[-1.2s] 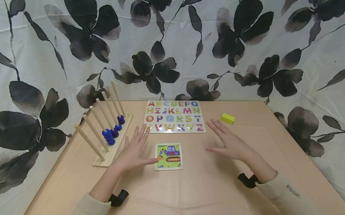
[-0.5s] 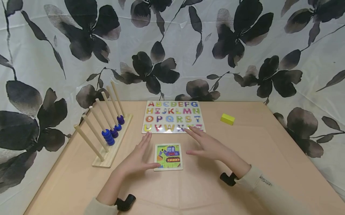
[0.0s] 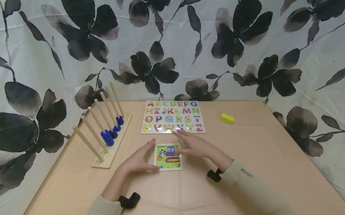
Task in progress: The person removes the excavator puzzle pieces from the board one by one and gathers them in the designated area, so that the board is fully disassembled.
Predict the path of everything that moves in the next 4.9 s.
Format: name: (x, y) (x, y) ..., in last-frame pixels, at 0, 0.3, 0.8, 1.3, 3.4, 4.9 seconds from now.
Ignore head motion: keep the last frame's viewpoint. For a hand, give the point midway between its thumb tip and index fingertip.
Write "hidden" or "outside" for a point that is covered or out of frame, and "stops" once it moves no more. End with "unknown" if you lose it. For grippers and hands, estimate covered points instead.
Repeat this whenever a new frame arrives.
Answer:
green corner puzzle piece with excavator arm: (161, 150) (161, 150) (161, 150) (162, 148) (163, 147) (190, 145)
right hand: (172, 143) (167, 145) (161, 147) (160, 149) (161, 149) (189, 146)

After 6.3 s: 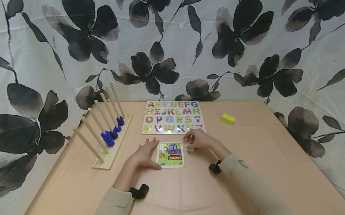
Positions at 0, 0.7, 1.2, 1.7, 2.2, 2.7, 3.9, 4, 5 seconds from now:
puzzle piece with blue cab window: (171, 147) (171, 147) (170, 147) (169, 147) (169, 147) (169, 147) (169, 146) (170, 146) (179, 145)
right hand: (184, 145) (168, 148) (166, 150) (167, 150) (166, 150) (166, 150) (166, 147) (167, 145) (178, 141)

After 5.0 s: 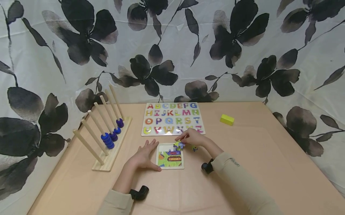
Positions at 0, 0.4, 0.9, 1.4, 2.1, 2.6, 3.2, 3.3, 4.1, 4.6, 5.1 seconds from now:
puzzle piece with blue cab window: (178, 146) (188, 145) (201, 145) (205, 146) stops
right hand: (177, 142) (187, 141) (199, 141) (204, 142) (204, 143) (201, 142) (185, 143) (184, 143) (174, 150) stops

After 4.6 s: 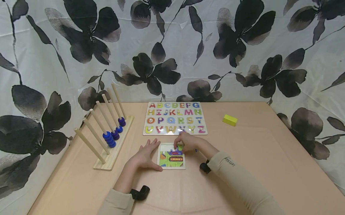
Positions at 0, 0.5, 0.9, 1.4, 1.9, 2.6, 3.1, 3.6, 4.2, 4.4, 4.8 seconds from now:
green corner puzzle piece with blue stripe: (180, 148) (179, 148) (179, 148) (179, 147) (182, 147) (194, 144) (206, 143) (217, 146) (221, 147) stops
right hand: (177, 153) (177, 152) (176, 152) (176, 150) (179, 147) (192, 145) (205, 144) (217, 146) (220, 148) stops

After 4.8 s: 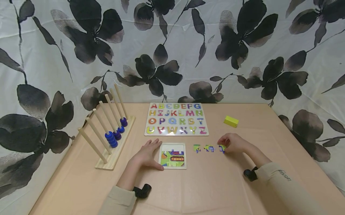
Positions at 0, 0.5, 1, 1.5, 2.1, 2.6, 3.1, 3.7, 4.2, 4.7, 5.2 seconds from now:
green puzzle piece with orange bucket: (165, 155) (165, 155) (165, 155) (165, 155) (165, 155) (165, 155) (165, 155) (166, 155) (167, 154) (175, 153) (188, 155)
right hand: (221, 149) (212, 145) (196, 146) (181, 147) (168, 153) (165, 156) (166, 157) (166, 153) (168, 151) (176, 150) (188, 152)

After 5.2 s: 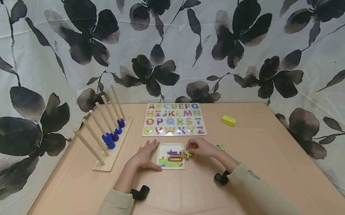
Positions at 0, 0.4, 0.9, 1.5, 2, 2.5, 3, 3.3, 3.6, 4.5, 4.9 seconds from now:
green puzzle piece with orange bucket: (186, 155) (195, 157) (197, 158) (196, 157) (196, 158) (196, 158) (196, 158) (196, 158) hidden hidden hidden
right hand: (186, 152) (196, 154) (198, 155) (198, 155) (195, 155) (184, 154) (173, 154) (169, 155) stops

